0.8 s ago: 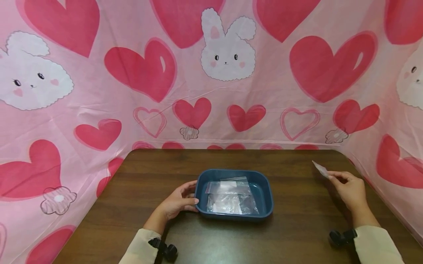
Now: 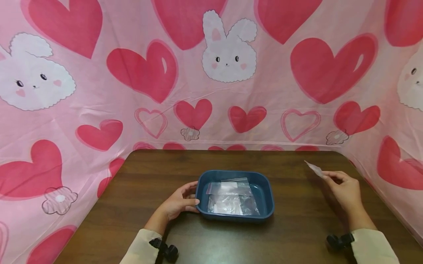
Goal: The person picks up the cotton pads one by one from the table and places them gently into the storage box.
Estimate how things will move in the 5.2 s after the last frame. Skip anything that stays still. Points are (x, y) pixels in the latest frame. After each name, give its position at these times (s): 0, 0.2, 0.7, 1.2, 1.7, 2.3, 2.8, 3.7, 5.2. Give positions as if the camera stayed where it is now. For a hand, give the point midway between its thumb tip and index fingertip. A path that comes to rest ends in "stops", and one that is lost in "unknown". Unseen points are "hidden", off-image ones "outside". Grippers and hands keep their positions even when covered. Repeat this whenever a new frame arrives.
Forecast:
cotton pad in clear plastic bag: (315, 169) (313, 169) (311, 167) (305, 167) (301, 166) (293, 168) (286, 168) (272, 166) (243, 171)
right hand: (328, 175) (326, 176) (324, 175) (319, 175) (315, 174) (307, 176) (300, 176) (285, 172) (257, 173)

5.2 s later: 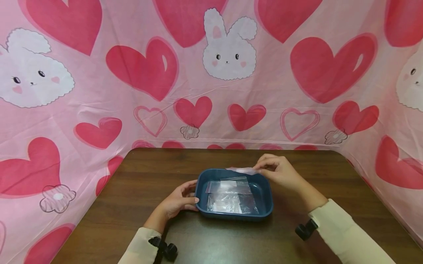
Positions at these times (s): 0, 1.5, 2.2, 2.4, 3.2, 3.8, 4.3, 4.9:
cotton pad in clear plastic bag: (243, 170) (220, 177) (221, 183) (222, 186) stops
right hand: (257, 172) (229, 173) (230, 177) (233, 180) (239, 181) (243, 180) (249, 181) (255, 182)

